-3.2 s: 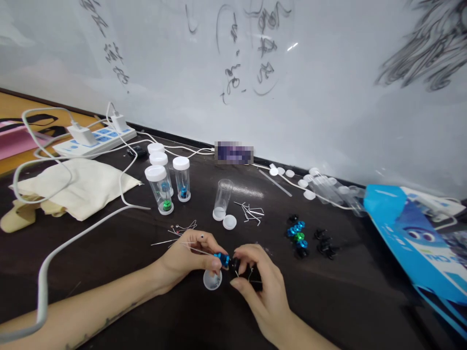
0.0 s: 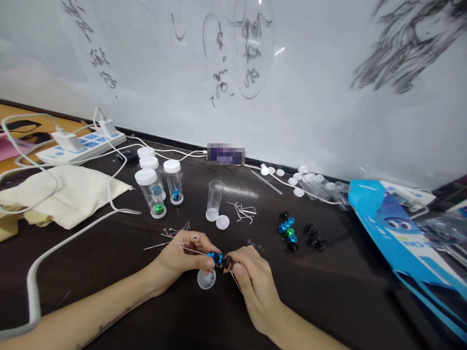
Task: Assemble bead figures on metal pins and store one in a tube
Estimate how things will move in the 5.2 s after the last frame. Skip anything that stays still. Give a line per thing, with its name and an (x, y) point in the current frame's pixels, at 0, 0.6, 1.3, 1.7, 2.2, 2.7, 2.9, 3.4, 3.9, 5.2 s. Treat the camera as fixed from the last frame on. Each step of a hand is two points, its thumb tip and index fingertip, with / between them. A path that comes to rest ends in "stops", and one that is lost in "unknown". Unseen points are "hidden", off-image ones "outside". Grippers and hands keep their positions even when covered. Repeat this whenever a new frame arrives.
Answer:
thin metal pin tool: (236, 281) (235, 277) (242, 277) stops
right hand: (237, 263)/(226, 272) (237, 266)/(225, 263) (231, 267)/(227, 277) (227, 267)/(224, 261) (226, 268)/(225, 266) (229, 269)/(229, 280) (233, 269)/(225, 261) (234, 266)/(223, 267) (228, 272)/(226, 268) (227, 268)/(224, 263)

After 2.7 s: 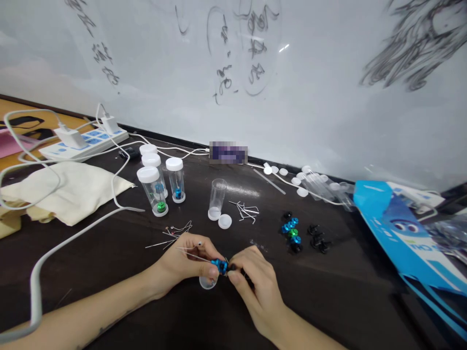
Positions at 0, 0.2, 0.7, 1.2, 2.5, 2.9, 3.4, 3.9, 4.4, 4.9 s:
left hand: (221, 275)/(221, 264) (220, 268)/(220, 260) (220, 265)/(220, 257) (221, 270)/(222, 260) stops
right hand: (232, 270)/(232, 281) (236, 271)/(228, 262) (238, 267)/(226, 268) (231, 273)/(229, 269) (230, 269)/(227, 264) (230, 271)/(231, 280) (229, 273)/(230, 279) (226, 275)/(229, 276) (225, 276)/(227, 272) (227, 272)/(227, 269)

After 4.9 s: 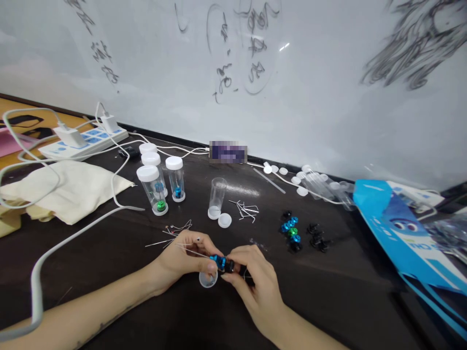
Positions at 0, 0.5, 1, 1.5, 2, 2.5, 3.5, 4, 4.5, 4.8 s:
blue and black bead figure on a metal pin: (220, 263) (221, 262) (221, 263) (221, 263) (219, 256) (218, 250) (219, 254) stops
thin metal pin tool: (247, 276) (247, 275) (247, 276) (247, 275) (237, 272) (235, 265) (240, 265) (250, 278) (245, 273) (249, 276)
left hand: (220, 268)/(220, 259) (220, 268)/(220, 259) (220, 269)/(220, 259) (219, 267)/(219, 259) (219, 259)/(218, 253) (219, 254)/(218, 249) (217, 255)/(217, 251) (221, 260)/(219, 255) stops
right hand: (227, 270)/(227, 268) (228, 270)/(229, 263) (229, 271)/(228, 267) (232, 269)/(227, 266) (237, 268)/(228, 255) (244, 265)/(230, 246) (231, 268)/(228, 245) (227, 268)/(226, 257) (226, 265)/(227, 259) (227, 265)/(226, 262)

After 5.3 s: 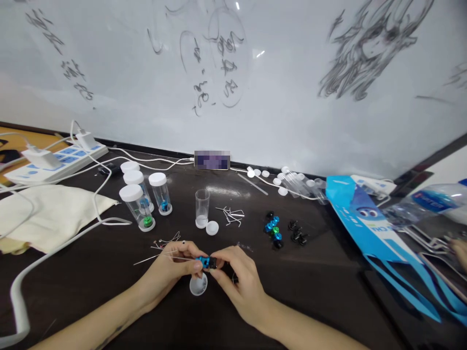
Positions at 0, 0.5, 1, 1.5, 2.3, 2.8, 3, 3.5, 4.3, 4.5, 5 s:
thin metal pin tool: (233, 278) (232, 278) (231, 277) (232, 277) (217, 271) (217, 271) (217, 271) (218, 273) (217, 273) (220, 276) (230, 278)
right hand: (213, 270)/(211, 264) (213, 271)/(212, 267) (213, 272)/(212, 263) (213, 270)/(211, 263) (222, 272)/(210, 252) (224, 273)/(210, 248) (224, 272)/(209, 248) (224, 273)/(208, 253) (223, 271)/(207, 256) (223, 268)/(210, 266) (211, 271)/(212, 271)

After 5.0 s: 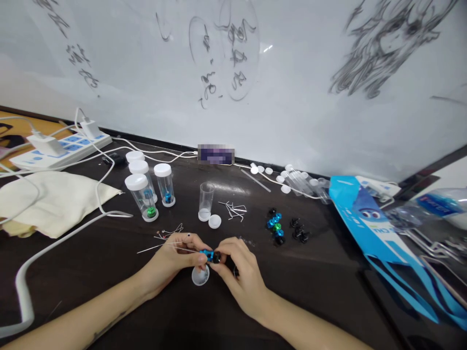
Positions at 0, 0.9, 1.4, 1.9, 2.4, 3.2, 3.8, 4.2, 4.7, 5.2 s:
left hand: (210, 258)/(209, 254) (210, 261)/(209, 257) (210, 262)/(208, 258) (210, 259)/(209, 256) (210, 264)/(208, 259) (210, 266)/(208, 260) (211, 269)/(209, 263) (210, 264)/(209, 259) (210, 261)/(208, 255) (210, 260)/(209, 255)

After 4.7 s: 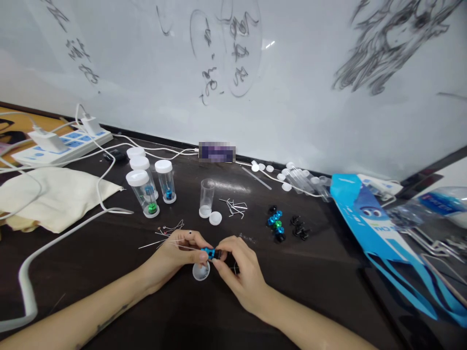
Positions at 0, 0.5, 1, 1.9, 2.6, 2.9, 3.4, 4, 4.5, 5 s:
thin metal pin tool: (235, 268) (234, 269) (230, 272) (233, 271) (223, 263) (223, 261) hidden hidden hidden hidden
left hand: (210, 256)/(209, 251) (210, 256)/(210, 251) (213, 262)/(212, 256) (213, 263)/(210, 254) (210, 246)/(209, 245) (210, 250)/(209, 246) (213, 264)/(210, 256) (211, 260)/(210, 253) (212, 266)/(210, 257) (212, 266)/(211, 257)
right hand: (216, 259)/(217, 259) (217, 261)/(216, 258) (219, 265)/(220, 264) (220, 260)/(217, 263) (230, 255)/(217, 240) (229, 259)/(215, 244) (223, 259)/(220, 269) (219, 259)/(218, 263) (219, 263)/(220, 271) (219, 264)/(220, 269)

